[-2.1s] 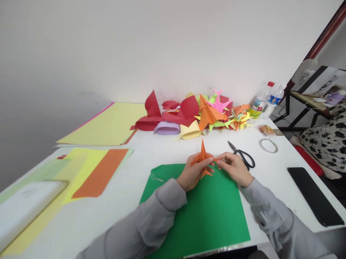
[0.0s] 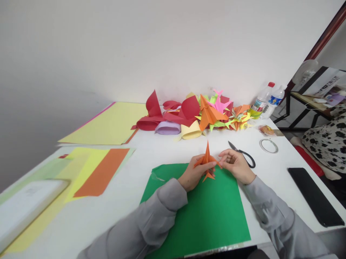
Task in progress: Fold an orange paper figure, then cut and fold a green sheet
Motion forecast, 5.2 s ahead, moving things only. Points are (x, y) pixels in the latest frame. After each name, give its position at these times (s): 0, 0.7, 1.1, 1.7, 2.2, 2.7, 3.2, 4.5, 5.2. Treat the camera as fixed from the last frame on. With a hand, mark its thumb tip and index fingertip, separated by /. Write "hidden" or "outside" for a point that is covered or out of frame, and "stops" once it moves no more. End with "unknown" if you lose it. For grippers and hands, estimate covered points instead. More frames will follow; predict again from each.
small orange origami figure: (208, 159) (204, 158) (205, 158) (204, 158) (211, 155) (207, 150) (211, 153) (217, 157) (213, 169)
left hand: (218, 163)/(216, 165) (215, 158)/(213, 160) (216, 159)/(215, 161) (215, 158)/(214, 160) (219, 169)/(219, 157) (216, 166)/(214, 148) (206, 150)/(218, 150) (213, 156)/(210, 156) (213, 162)/(212, 163)
right hand: (217, 164)/(219, 157) (217, 160)/(219, 163) (218, 157)/(219, 162) (217, 159)/(219, 163) (225, 152)/(226, 156) (218, 157)/(218, 154) (220, 156)/(218, 154) (219, 160)/(221, 157) (216, 169)/(217, 168)

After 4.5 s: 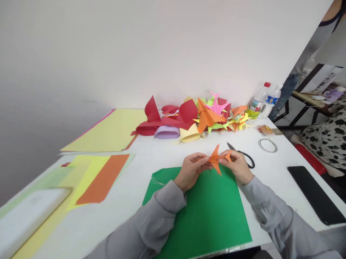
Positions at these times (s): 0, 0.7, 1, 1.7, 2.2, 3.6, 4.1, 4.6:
small orange origami figure: (215, 159) (211, 171) (209, 172) (208, 174) (209, 175) (220, 154) (219, 154) (221, 152)
left hand: (211, 158)/(208, 159) (212, 164)/(211, 165) (212, 163)/(210, 168) (213, 162)/(210, 167) (212, 161)/(212, 159) (217, 166)/(212, 168) (224, 170)/(223, 175) (218, 166)/(218, 169)
right hand: (217, 162)/(220, 159) (215, 171)/(216, 170) (214, 174)/(214, 172) (212, 174)/(212, 174) (213, 176)/(213, 176) (221, 156)/(223, 154) (219, 158)/(221, 157) (223, 156)/(225, 153)

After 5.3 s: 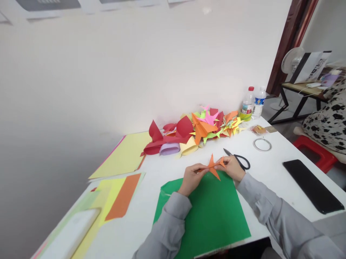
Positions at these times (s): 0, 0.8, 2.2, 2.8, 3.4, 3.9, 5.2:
right hand: (212, 169)/(216, 167) (217, 164)/(219, 162) (211, 170)/(212, 169) (210, 170)/(212, 168) (213, 168)/(212, 164) (216, 164)/(218, 164) (220, 155)/(223, 163)

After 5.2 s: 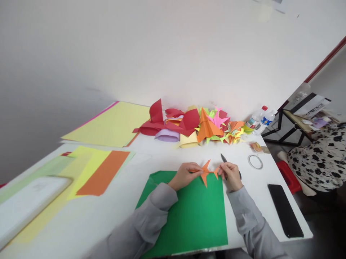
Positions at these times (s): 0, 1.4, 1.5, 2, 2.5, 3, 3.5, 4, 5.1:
small orange origami figure: (205, 172) (203, 166) (203, 166) (203, 167) (204, 168) (206, 173) (206, 173) (207, 171) (228, 156)
left hand: (204, 172)/(203, 174) (200, 167)/(201, 168) (200, 167)/(201, 168) (201, 167)/(201, 169) (202, 168)/(201, 169) (205, 174)/(204, 175) (206, 176)/(208, 172) (205, 172)/(205, 173) (196, 160)/(195, 160)
right hand: (220, 163)/(220, 170) (218, 168)/(218, 174) (217, 167)/(216, 174) (215, 170)/(217, 177) (216, 169)/(216, 168) (207, 176)/(207, 173) (207, 175)/(207, 172) (208, 173)/(209, 171) (228, 160)/(227, 160)

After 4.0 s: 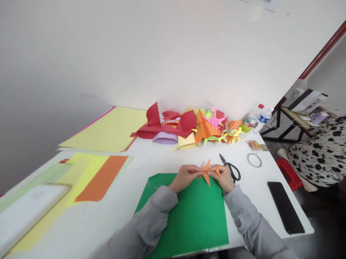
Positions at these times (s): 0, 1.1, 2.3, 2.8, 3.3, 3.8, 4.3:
small orange origami figure: (206, 171) (226, 156) (243, 151) stops
left hand: (204, 173)/(204, 173) (195, 161)/(193, 161) (193, 160)/(191, 159) stops
right hand: (207, 173)/(208, 171) (226, 159)/(226, 160) (241, 153)/(241, 151) (241, 156)/(250, 153) (240, 153)/(246, 148) (239, 154)/(243, 148) (246, 162)/(253, 156)

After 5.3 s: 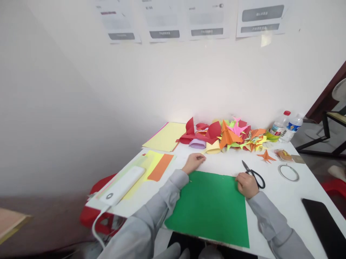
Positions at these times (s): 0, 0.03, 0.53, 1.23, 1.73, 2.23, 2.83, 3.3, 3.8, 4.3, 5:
left hand: (205, 158)/(205, 159) (201, 156)/(201, 157) (172, 151)/(170, 148) (169, 151)/(167, 151) (167, 147)/(166, 151) (166, 147)/(164, 152) (165, 147)/(164, 152) (165, 149)/(164, 152) (166, 150)/(166, 152) (169, 150)/(165, 154) (169, 150)/(166, 153)

